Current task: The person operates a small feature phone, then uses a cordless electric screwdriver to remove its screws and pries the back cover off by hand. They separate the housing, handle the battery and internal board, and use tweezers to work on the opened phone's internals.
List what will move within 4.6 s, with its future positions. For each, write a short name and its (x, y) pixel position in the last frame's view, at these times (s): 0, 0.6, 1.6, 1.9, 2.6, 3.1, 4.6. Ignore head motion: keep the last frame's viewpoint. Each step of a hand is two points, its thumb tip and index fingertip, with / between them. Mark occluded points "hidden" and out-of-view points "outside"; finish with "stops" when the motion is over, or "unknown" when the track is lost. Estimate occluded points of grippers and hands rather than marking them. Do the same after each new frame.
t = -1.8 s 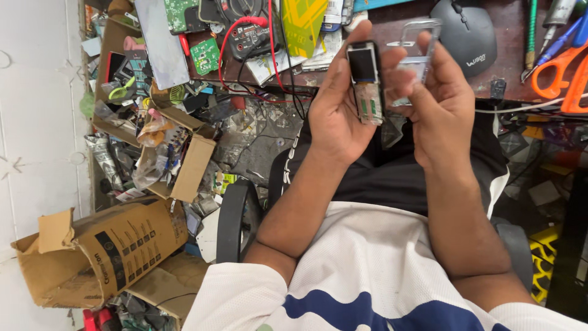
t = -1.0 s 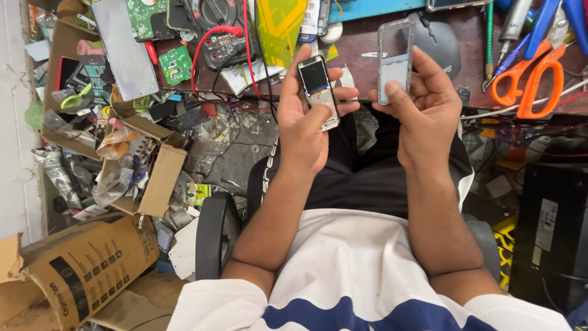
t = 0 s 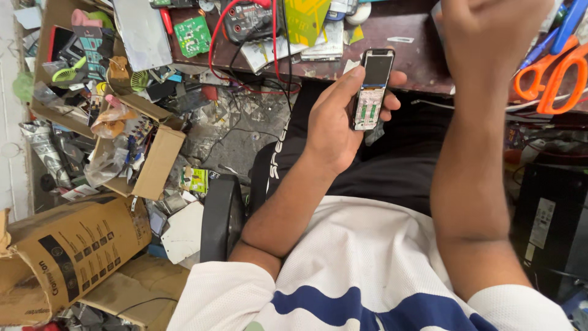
small opened feature phone: (372, 90) (395, 112) (358, 89) (354, 86) (361, 77) (363, 82) (391, 65)
left hand: (354, 70)/(386, 62) (383, 90)/(402, 110) (346, 67)/(373, 90) (339, 66)/(357, 71) (335, 87)/(358, 51) (341, 98)/(365, 59) (371, 75)/(368, 54)

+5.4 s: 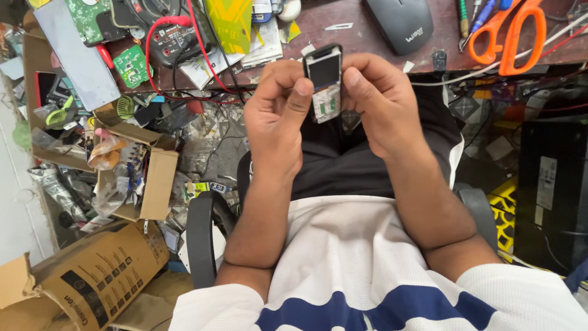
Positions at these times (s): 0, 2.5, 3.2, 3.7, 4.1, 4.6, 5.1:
small opened feature phone: (324, 84) (380, 109) (383, 127) (388, 129) (392, 126) (350, 110) (335, 103)
curved metal tweezers: hidden hidden (576, 135) (531, 159) (546, 140) (537, 123) (548, 117)
left hand: (308, 85)/(311, 85) (356, 84)/(379, 91) (354, 100)/(377, 115) (364, 108)/(378, 117) (365, 113)/(379, 110) (403, 132)/(354, 78) (371, 105)/(342, 68)
right hand: (354, 74)/(337, 70) outside (543, 135)/(586, 106) (477, 130)/(538, 136) (503, 126)/(557, 119) (470, 108)/(535, 91) (496, 104)/(566, 75)

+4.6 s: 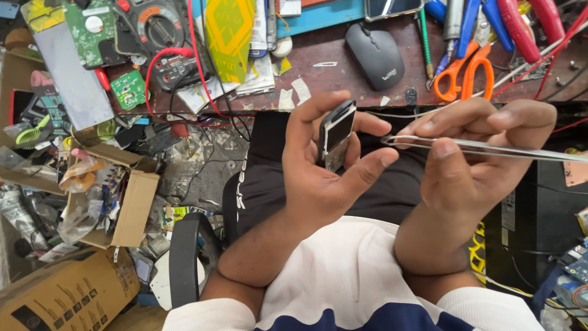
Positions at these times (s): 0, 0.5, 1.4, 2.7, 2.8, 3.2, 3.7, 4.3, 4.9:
small opened feature phone: (336, 136) (322, 129) (354, 146) (362, 158) (362, 160) (356, 154) (350, 156) (349, 154) (367, 154)
curved metal tweezers: (492, 150) (500, 146) (483, 154) (474, 185) (473, 170) (459, 200) (465, 149) (473, 152) (471, 153)
left hand: (383, 156)/(340, 108) (354, 132)/(328, 99) (373, 160)/(362, 121) (380, 158)/(372, 128) (380, 162)/(377, 132) (380, 167)/(370, 125) (367, 162)/(368, 133) (371, 169)/(365, 129) (381, 163)/(377, 125)
right hand: (437, 137)/(488, 124) (458, 134)/(510, 112) (466, 159)/(507, 133) (439, 147)/(464, 163) (445, 143)/(473, 159) (408, 149)/(446, 161) (430, 132)/(461, 132) (458, 156)/(494, 124) (451, 149)/(492, 134)

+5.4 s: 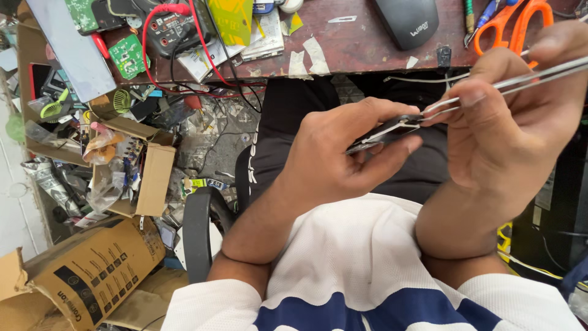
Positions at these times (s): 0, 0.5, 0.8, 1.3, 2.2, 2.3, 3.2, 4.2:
small opened feature phone: (384, 134) (391, 119) (401, 114) (410, 113) (407, 96) (406, 96) (336, 67) (322, 72)
curved metal tweezers: (510, 85) (518, 79) (521, 123) (514, 137) (505, 190) (491, 191) (444, 134) (487, 118)
left hand: (412, 147)/(406, 114) (369, 110)/(402, 99) (378, 109)/(408, 88) (393, 122)/(414, 84) (415, 123)/(392, 76) (414, 124)/(388, 72) (319, 72)/(337, 39) (291, 67)/(333, 49)
right hand: (480, 83)/(536, 47) (506, 75)/(534, 42) (506, 114)/(509, 105) (480, 121)/(533, 114) (459, 128)/(533, 149) (444, 135)/(522, 167) (370, 101)/(386, 82) (405, 106)/(409, 86)

